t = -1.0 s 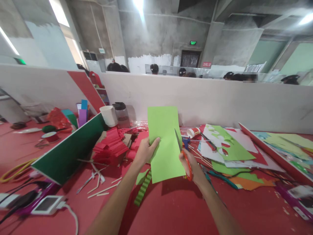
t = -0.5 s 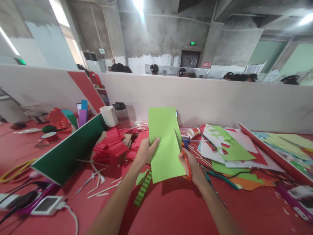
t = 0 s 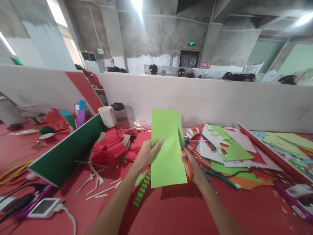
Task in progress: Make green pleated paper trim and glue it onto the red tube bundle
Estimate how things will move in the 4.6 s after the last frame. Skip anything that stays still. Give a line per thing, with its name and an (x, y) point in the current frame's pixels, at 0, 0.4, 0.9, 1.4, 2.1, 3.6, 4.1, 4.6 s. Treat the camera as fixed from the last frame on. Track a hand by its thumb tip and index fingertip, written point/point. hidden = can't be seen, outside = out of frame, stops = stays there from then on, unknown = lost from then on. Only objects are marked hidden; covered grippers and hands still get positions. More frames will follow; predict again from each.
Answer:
large green paper sheet: (167, 148) (168, 147) (167, 149) (161, 150) (165, 156) (165, 158) (167, 162) (167, 162)
left hand: (163, 143)/(161, 149) (163, 142)/(159, 150) (163, 144)/(163, 145) (156, 139)/(158, 138) (161, 143)/(162, 147) (163, 145)/(161, 152) stops
right hand: (181, 154)/(176, 150) (180, 152)/(178, 156) (178, 153)/(179, 157) (176, 157)/(177, 158) (180, 155)/(177, 156) (181, 154)/(178, 155) (179, 153)/(179, 156) (179, 153)/(178, 156)

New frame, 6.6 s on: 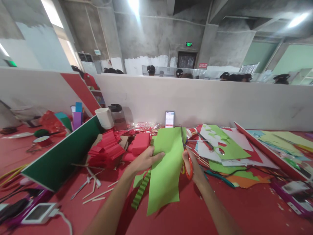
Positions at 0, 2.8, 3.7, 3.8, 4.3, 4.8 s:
large green paper sheet: (166, 166) (173, 168) (218, 153) (217, 155) (218, 156) (218, 156)
orange and yellow scissors: (186, 153) hidden (174, 174) stops
long green paper strip: hidden hidden (173, 144) (170, 146) (180, 153) (179, 173)
left hand: (166, 155)/(166, 159) (167, 150)/(167, 148) (183, 156)/(181, 154) (180, 155)/(178, 154) (177, 159)/(184, 157) (170, 159)/(177, 155)

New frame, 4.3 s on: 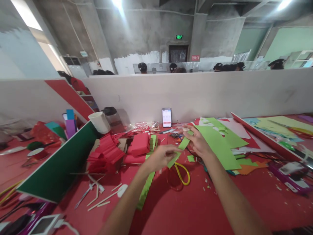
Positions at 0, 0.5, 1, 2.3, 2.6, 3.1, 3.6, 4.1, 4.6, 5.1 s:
long green paper strip: (180, 149) (181, 169) (195, 192) (189, 187) (188, 187) (174, 188) (177, 188) (182, 188) (184, 189) (184, 189)
left hand: (177, 155)/(184, 153) (170, 157)/(177, 151) (174, 156)/(175, 149) (171, 153)/(172, 152) (171, 150)/(171, 152) (170, 148)/(171, 149) (171, 148)/(172, 149) (171, 149)/(173, 150) (170, 149)/(173, 151) (172, 150)/(172, 154)
right hand: (184, 133)/(183, 126) (187, 130)/(191, 121) (171, 151)/(174, 154) (176, 145)/(175, 144) (172, 149)/(172, 150) stops

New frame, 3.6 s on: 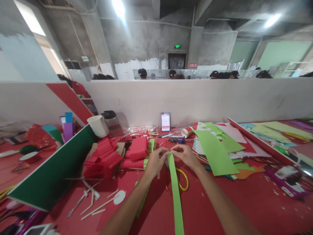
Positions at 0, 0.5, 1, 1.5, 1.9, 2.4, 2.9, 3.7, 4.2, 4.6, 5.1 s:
long green paper strip: (176, 193) (180, 193) (183, 194) (183, 194) (185, 194) (186, 195) (189, 193) (186, 193) (180, 192) (177, 191) (186, 192)
left hand: (170, 152)/(171, 153) (170, 153)/(171, 154) (169, 153)/(171, 155) (170, 154)/(171, 158) (171, 153)/(171, 158) (170, 153)/(170, 159) (172, 155)/(170, 160) (172, 158)/(170, 163) (171, 153)/(172, 150) (171, 152)/(171, 151) (171, 152)/(172, 154)
right hand: (172, 152)/(171, 152) (172, 153)/(171, 153) (172, 154)/(172, 153) (172, 154)/(171, 152) (172, 154)/(171, 153) (172, 154)/(170, 152) (171, 156)/(170, 156) (172, 157)/(172, 159) (173, 150)/(173, 148) (172, 153)/(170, 151) (172, 152)/(171, 152)

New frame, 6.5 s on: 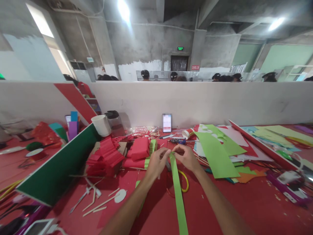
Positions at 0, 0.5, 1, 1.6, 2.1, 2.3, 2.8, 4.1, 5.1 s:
long green paper strip: (179, 193) (180, 192) (186, 189) (189, 185) (189, 188) (190, 188) (186, 190) (178, 190) (177, 189)

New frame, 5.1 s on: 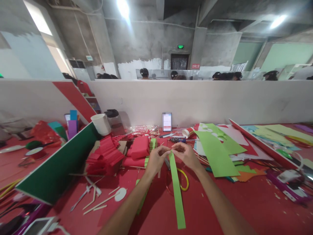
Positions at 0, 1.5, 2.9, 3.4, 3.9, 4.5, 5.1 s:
long green paper strip: (177, 187) (178, 187) (176, 187) (173, 184) (172, 183) (174, 183) (175, 181)

